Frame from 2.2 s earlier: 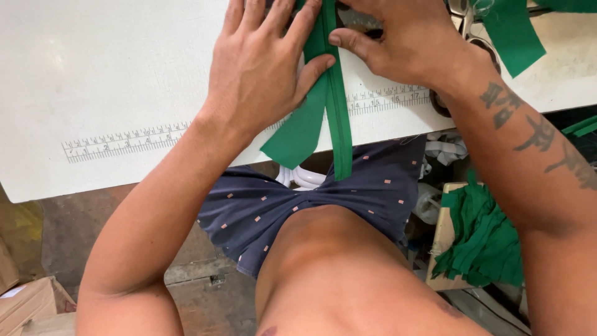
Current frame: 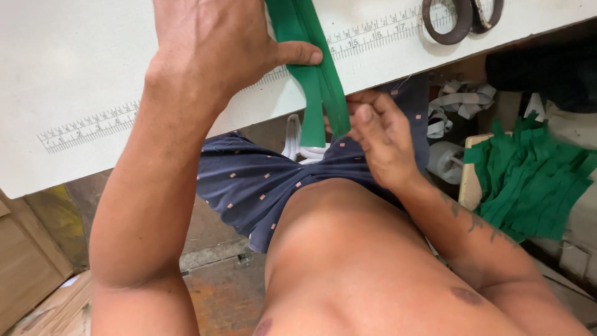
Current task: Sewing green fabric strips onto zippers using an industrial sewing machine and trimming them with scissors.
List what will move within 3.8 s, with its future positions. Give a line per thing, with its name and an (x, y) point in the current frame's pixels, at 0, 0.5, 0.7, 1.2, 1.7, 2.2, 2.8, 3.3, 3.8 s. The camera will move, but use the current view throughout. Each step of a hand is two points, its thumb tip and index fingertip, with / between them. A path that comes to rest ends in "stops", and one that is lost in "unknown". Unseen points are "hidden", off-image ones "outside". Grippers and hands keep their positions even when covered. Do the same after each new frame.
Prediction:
green fabric strip: hidden hidden (290, 34) (287, 31) (287, 32) (285, 29) (287, 27) (282, 31) (290, 15)
green zipper: (322, 47) (318, 35) (315, 29) (312, 17) (309, 13) (305, 13) (308, 13) (306, 19) (314, 7)
right hand: (362, 109)/(355, 107) (352, 116)/(371, 100) (378, 45)/(387, 31) outside outside outside outside outside outside

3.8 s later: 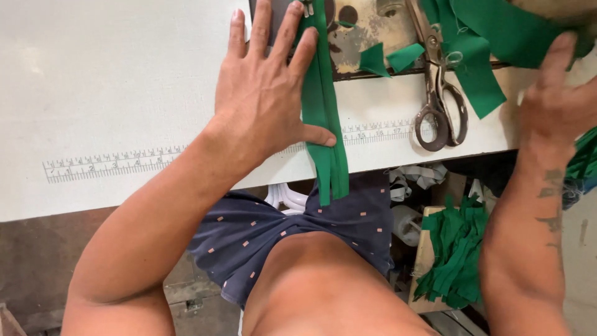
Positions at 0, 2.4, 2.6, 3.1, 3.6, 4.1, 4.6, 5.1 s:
green fabric strip: (314, 103) (298, 115) (303, 96) (306, 118) (311, 108) (311, 99) (309, 96) (308, 93)
green zipper: (331, 98) (326, 106) (326, 106) (327, 109) (325, 95) (325, 89) (322, 90) (324, 83)
left hand: (336, 146)/(314, 27) (318, 178)/(268, 131) (305, 162)/(279, 132) (321, 183)/(297, 191) (338, 210)/(305, 207) (308, 122)/(306, 90) (320, 130)/(316, 98) (324, 140)/(313, 91)
right hand: (550, 51)/(575, 50) outside (351, 8)/(347, 2) (335, 194)/(331, 165) (319, 175)/(323, 184) (317, 191)/(318, 199) (316, 195)/(316, 203) (313, 153)/(315, 104)

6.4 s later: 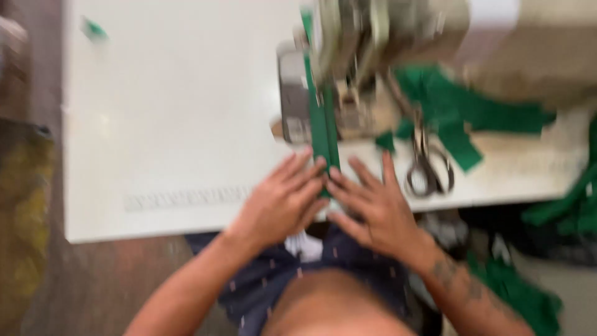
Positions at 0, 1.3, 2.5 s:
green fabric strip: (316, 107) (320, 131) (311, 91)
green zipper: (330, 107) (332, 131) (325, 91)
left hand: (328, 200)/(324, 178) (326, 206)/(328, 183) (317, 150)/(316, 125)
right hand: (333, 214)/(327, 186) (332, 210)/(331, 194) (328, 161)/(322, 132)

